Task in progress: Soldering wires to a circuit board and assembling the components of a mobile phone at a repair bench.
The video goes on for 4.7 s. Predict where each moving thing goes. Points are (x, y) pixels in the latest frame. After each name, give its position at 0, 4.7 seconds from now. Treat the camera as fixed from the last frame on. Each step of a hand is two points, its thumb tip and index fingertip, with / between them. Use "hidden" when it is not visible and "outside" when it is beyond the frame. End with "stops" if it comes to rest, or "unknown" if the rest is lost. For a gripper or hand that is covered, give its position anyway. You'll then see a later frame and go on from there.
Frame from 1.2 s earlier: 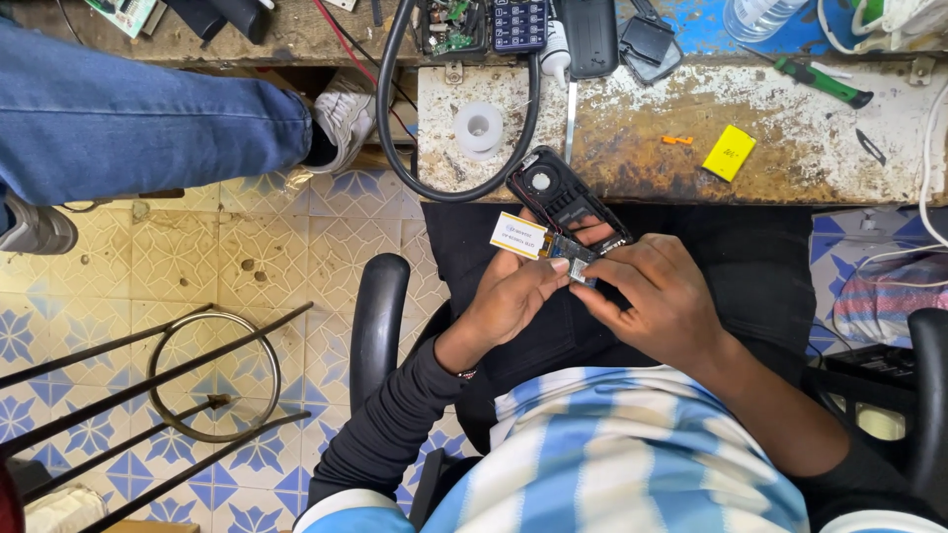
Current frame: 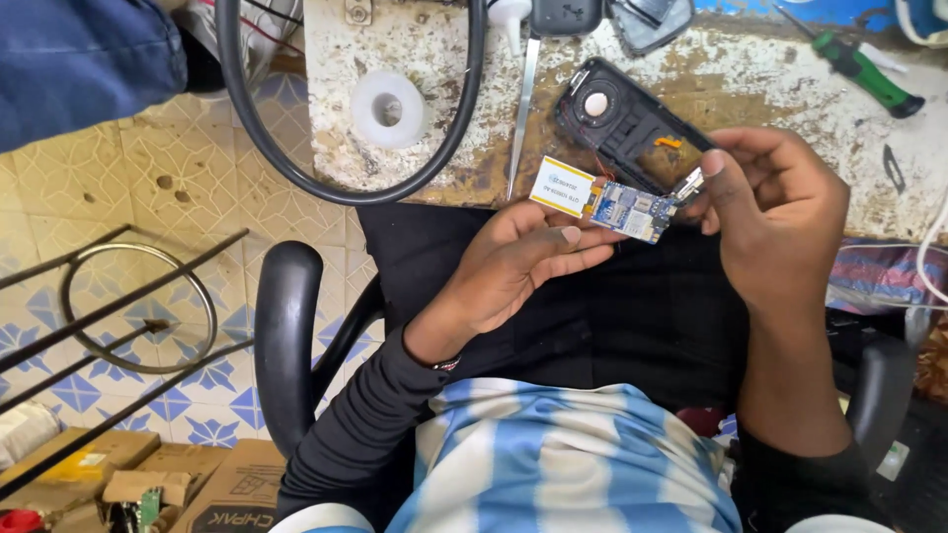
blue circuit board with white display attached: (600, 201) (567, 153)
black phone housing: (637, 133) (601, 97)
left hand: (574, 230)/(586, 233) (520, 202)/(515, 206)
right hand: (708, 151)/(711, 143) (865, 315)/(808, 324)

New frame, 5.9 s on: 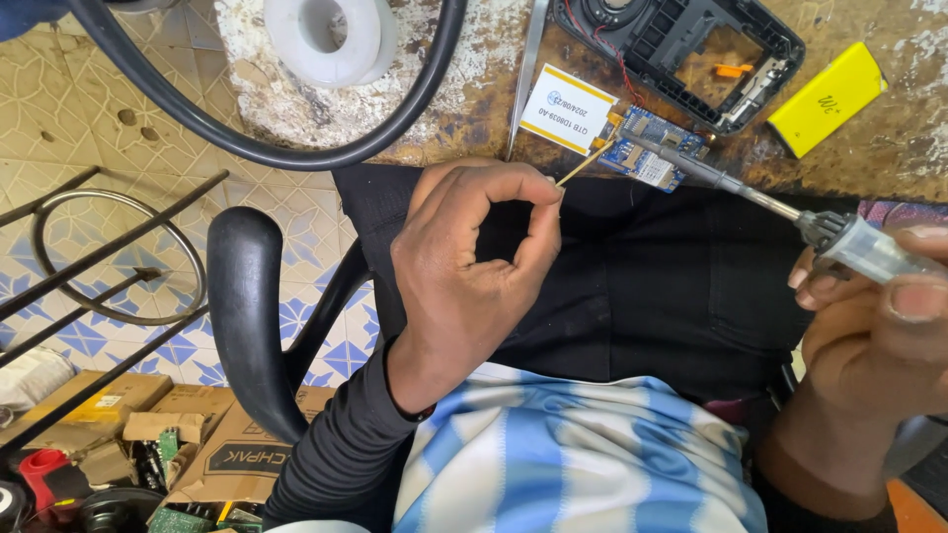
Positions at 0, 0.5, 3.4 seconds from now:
white spool of solder wire: (329, 30) (329, 30) (514, 211)
soldering iron: (795, 216) (793, 216) (819, 252)
left hand: (539, 188)/(543, 199) (532, 190)/(536, 201) (578, 178)/(553, 155)
right hand: (904, 286)/(902, 248) (897, 287)/(899, 237) (822, 320)/(920, 335)

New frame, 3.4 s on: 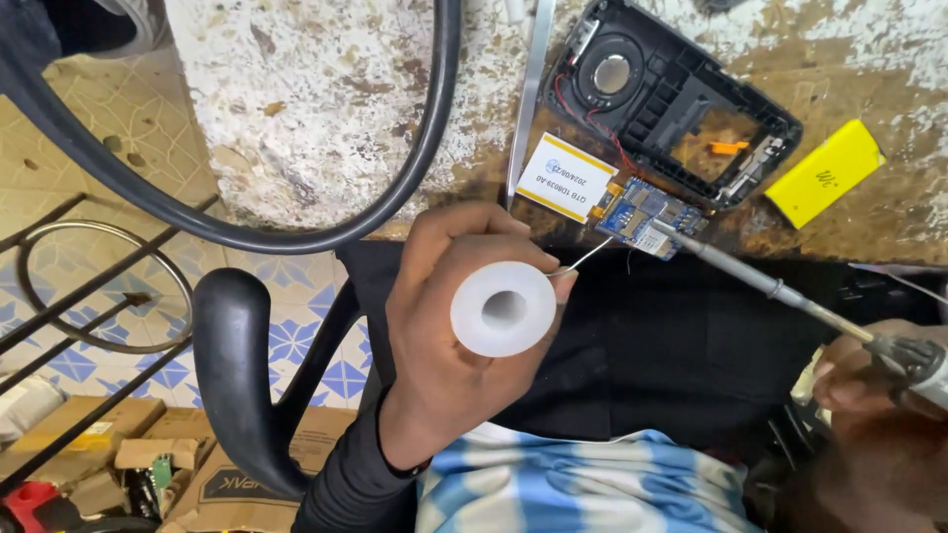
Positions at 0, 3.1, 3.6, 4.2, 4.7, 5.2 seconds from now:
white spool of solder wire: (504, 308) (510, 312) (296, 244) (310, 165) stops
metal tweezers: (529, 96) (529, 96) (529, 96) (529, 96) (525, 114) (639, 408)
soldering iron: (818, 311) (796, 284) (817, 289) (839, 277) (859, 308) (868, 265)
left hand: (569, 280)/(543, 257) (571, 276)/(546, 255) (397, 177)/(292, 151) (561, 226)/(527, 187) (484, 214)/(478, 146) (548, 441)/(566, 420)
right hand: (822, 382)/(924, 405) (906, 382)/(818, 356) (871, 340)/(869, 370) (889, 372)/(846, 365) outside/(859, 393) (913, 421)/(827, 354)

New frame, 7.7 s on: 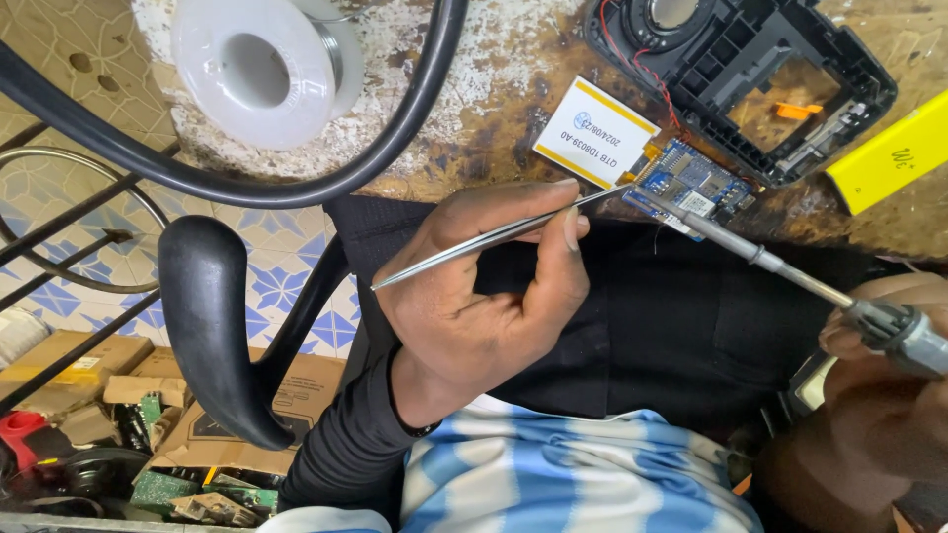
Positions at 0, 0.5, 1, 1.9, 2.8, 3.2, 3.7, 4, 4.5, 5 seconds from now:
metal tweezers: (501, 234) (507, 234) (514, 234) (514, 237) (514, 237) (525, 237) (527, 239) (526, 238) (532, 237) (533, 234)
soldering iron: (812, 283) (816, 277) (819, 277) (818, 277) (833, 275) (825, 277) (825, 277) (833, 275) stops
left hand: (567, 217)/(558, 196) (573, 218)/(562, 193) (580, 213)/(572, 191) (579, 216)/(574, 197) (583, 218)/(575, 197) (591, 215)/(585, 197) (589, 212)/(587, 196) stops
right hand: (875, 306)/(928, 341) (884, 309)/(930, 335) (910, 308)/(942, 337) (896, 303)/(909, 355) (906, 331)/(920, 369) (902, 311)/(930, 342) (891, 308)/(921, 347) (892, 303)/(923, 357) (884, 302)/(934, 352) (913, 307)/(929, 360)

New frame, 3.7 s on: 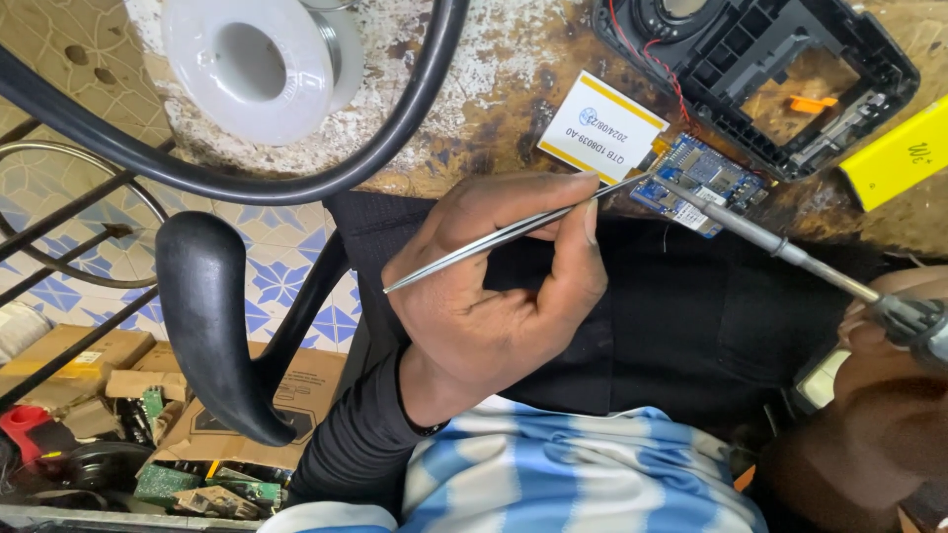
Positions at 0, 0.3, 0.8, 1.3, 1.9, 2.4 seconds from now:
right hand: (888, 300)/(917, 339) (888, 296)/(918, 349) (880, 295)/(929, 344) (908, 300)/(924, 353) (932, 341)/(914, 364) (930, 327)/(924, 360)

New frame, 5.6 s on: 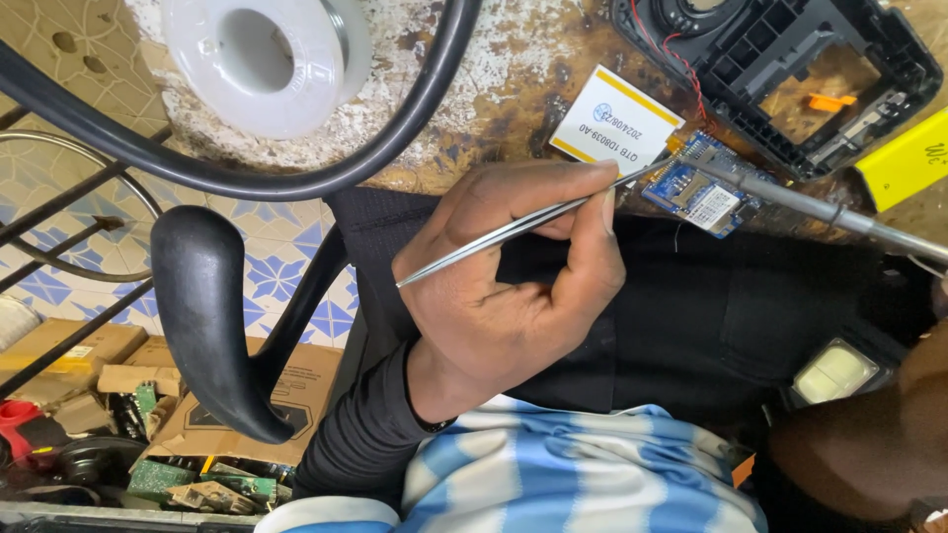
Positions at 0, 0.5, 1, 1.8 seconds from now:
metal tweezers: (527, 222) (529, 221) (527, 227) (518, 240)
left hand: (599, 191)/(596, 176) (598, 190)/(599, 177) (591, 206)/(589, 184) (597, 214)/(587, 194)

